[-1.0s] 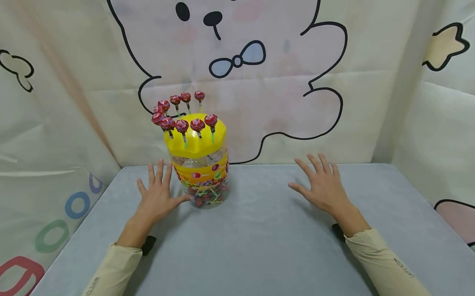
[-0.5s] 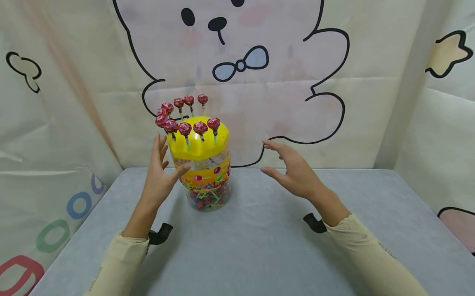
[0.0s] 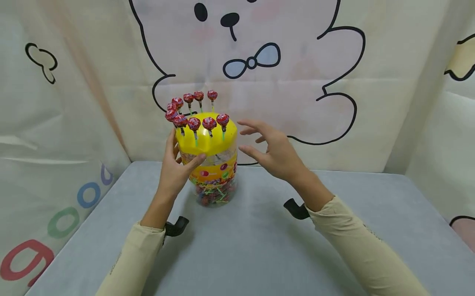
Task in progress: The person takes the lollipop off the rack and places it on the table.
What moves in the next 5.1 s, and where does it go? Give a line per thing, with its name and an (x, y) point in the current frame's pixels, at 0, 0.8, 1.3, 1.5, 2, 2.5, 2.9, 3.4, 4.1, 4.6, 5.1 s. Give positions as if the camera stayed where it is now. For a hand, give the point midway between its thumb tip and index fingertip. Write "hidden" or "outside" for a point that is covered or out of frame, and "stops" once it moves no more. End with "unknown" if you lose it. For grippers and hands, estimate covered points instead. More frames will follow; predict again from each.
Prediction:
red lollipop with green stick: (223, 123) (222, 123) (222, 123) (222, 122) (223, 123) (226, 109) (239, 122) (254, 141) (258, 161) (257, 170) (256, 179)
right hand: (242, 134) (223, 123) (223, 121) (224, 121) (224, 122) (228, 110) (240, 122) (256, 142) (261, 162) (260, 171) (261, 178)

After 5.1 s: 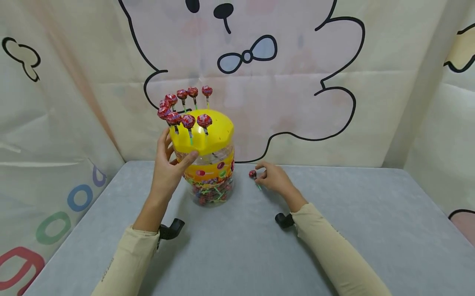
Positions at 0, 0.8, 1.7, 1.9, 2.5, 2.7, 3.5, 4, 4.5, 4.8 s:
red lollipop with yellow stick: (205, 125) (205, 125) (205, 125) (205, 125) (205, 125) (205, 125) (205, 125) (220, 123) (220, 122) (231, 113)
right hand: (259, 175) (256, 177) (252, 165) (236, 146) (228, 135) (229, 134) (231, 128) (224, 123) (225, 117) (234, 111)

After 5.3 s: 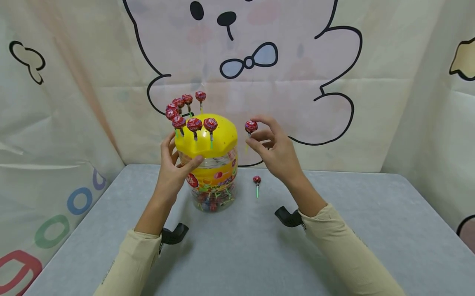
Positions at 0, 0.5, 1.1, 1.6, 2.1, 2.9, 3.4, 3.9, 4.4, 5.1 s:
red lollipop with yellow stick: (251, 130) (266, 147) (265, 161) (268, 170) (269, 179) (274, 182) stops
right hand: (252, 129) (268, 145) (268, 161) (270, 170) (271, 180) (268, 174) (238, 156) (240, 153) stops

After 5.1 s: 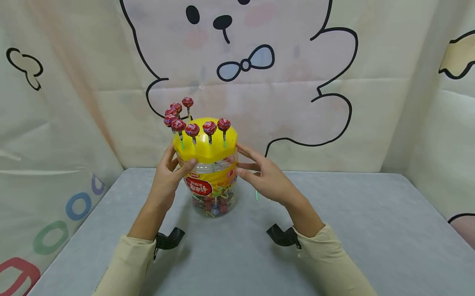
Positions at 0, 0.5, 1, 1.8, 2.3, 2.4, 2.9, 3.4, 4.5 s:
red lollipop with green stick: (224, 128) (224, 128) (224, 128) (229, 118) (237, 116) (240, 119) (261, 133) (274, 140) (281, 153)
right hand: (239, 157) (237, 155) (238, 133) (231, 118) (239, 117) (242, 120) (262, 133) (276, 142) (283, 151)

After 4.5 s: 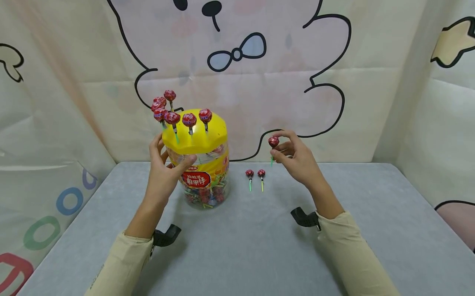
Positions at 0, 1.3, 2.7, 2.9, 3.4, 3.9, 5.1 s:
red lollipop with green stick: (273, 146) (272, 166) (274, 176) stops
right hand: (275, 144) (275, 166) (277, 176) (278, 172) (235, 155) (228, 155) (232, 150)

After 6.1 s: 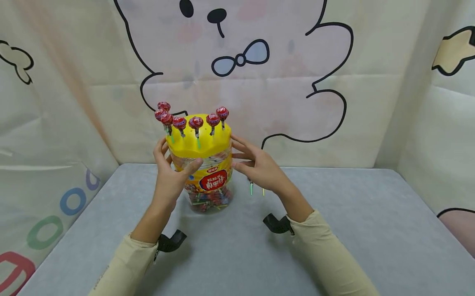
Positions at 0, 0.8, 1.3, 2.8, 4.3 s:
red lollipop with yellow stick: (223, 117) (223, 117) (223, 117) (242, 118) (282, 153)
right hand: (233, 150) (224, 140) (232, 118) (242, 118) (283, 154)

